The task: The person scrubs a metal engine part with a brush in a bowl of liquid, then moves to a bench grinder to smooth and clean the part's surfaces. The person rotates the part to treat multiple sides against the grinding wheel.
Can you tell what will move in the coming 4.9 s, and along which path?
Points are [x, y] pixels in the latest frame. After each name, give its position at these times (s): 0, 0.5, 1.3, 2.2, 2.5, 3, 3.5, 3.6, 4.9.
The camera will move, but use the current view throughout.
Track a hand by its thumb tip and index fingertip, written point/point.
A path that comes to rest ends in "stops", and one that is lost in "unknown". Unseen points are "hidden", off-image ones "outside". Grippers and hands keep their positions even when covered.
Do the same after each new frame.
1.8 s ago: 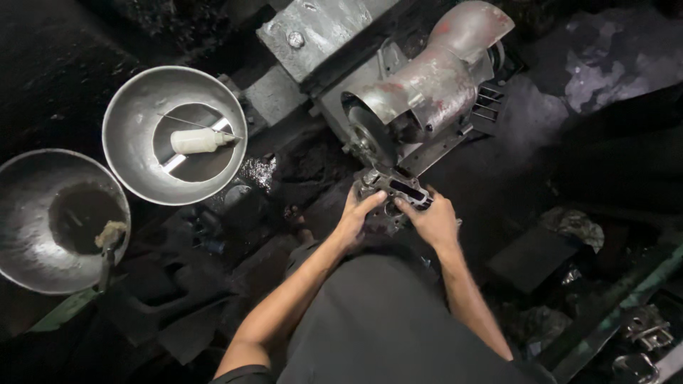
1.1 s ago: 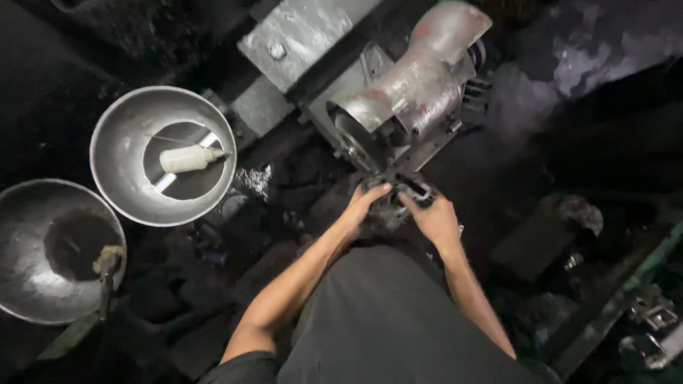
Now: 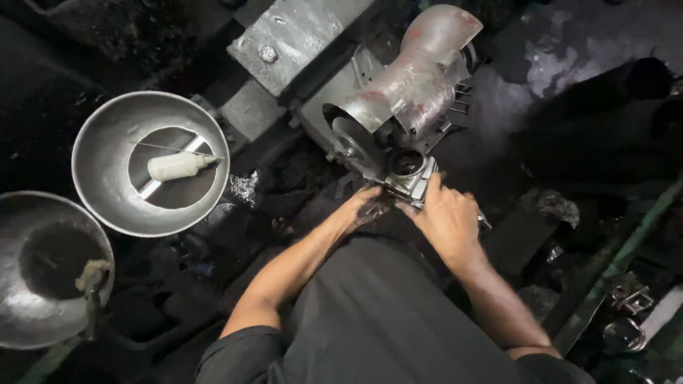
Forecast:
metal engine cylinder head: [403, 183] [412, 185] [318, 251] [363, 209] [355, 193] [364, 223] [357, 207] stops
left hand: [387, 181]/[396, 171] [395, 168]/[418, 176] [295, 199]/[321, 220] [331, 184]/[358, 187] [325, 173]/[357, 173] [321, 207]/[349, 180] [346, 220]/[322, 192] [347, 218]/[324, 190] [335, 231]/[342, 227]
right hand: [399, 206]/[438, 179] [396, 208]/[436, 178] [338, 264]/[335, 214] [390, 219]/[388, 199] [373, 193]/[370, 179] [389, 257]/[397, 212] [387, 210]/[385, 191] [391, 207]/[383, 191] [374, 205]/[378, 166]

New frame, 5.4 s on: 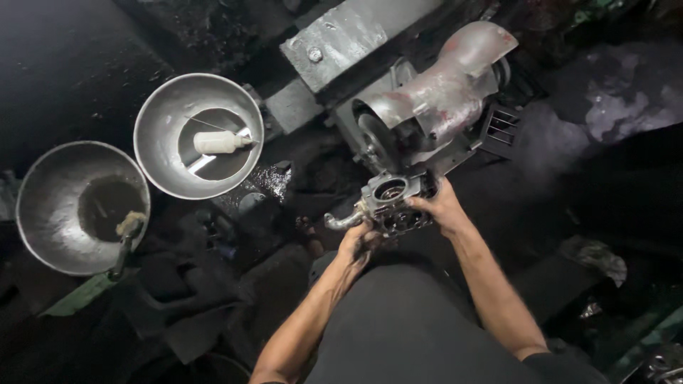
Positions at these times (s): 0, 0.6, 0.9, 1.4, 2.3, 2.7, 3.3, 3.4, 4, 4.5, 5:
metal engine cylinder head: [394, 205] [405, 225] [411, 209] [386, 202] [389, 202] [369, 208] [395, 210] [417, 212] [402, 212] [397, 208] [368, 204]
left hand: [369, 221]/[377, 213] [370, 213]/[384, 199] [387, 205]/[385, 184] [362, 194]/[371, 181] [364, 195]/[358, 181] [353, 219]/[337, 204] [379, 220]/[367, 203] [385, 230]/[380, 208] [378, 189]/[381, 184] [375, 185]/[378, 184] [350, 210]/[337, 185]
right hand: [405, 203]/[414, 169] [435, 233]/[426, 210] [439, 213]/[431, 194] [405, 203]/[402, 193] [418, 202]/[419, 187] [398, 188]/[380, 191] [437, 198]/[410, 195] [456, 211]/[438, 190] [417, 210]/[425, 198] [413, 201]/[418, 199] [399, 184]/[376, 187]

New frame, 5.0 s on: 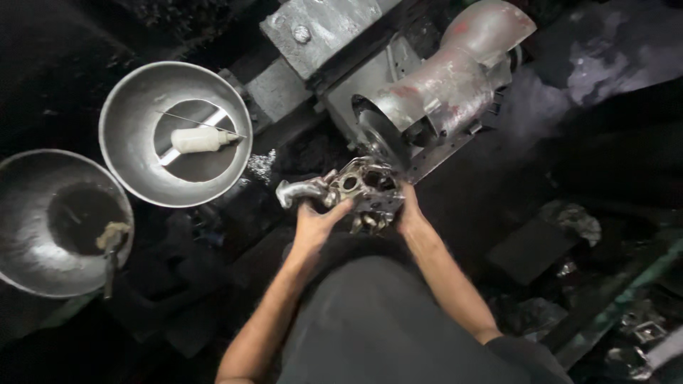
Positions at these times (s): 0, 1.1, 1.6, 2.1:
metal engine cylinder head: [366, 193] [408, 212] [389, 193] [405, 221]
left hand: [350, 204]/[333, 177] [381, 199]/[391, 189] [364, 173]/[382, 172] [376, 209]/[383, 182]
right hand: [396, 170]/[371, 173] [451, 202]/[438, 193] [444, 176]/[416, 173] [443, 212]/[437, 208]

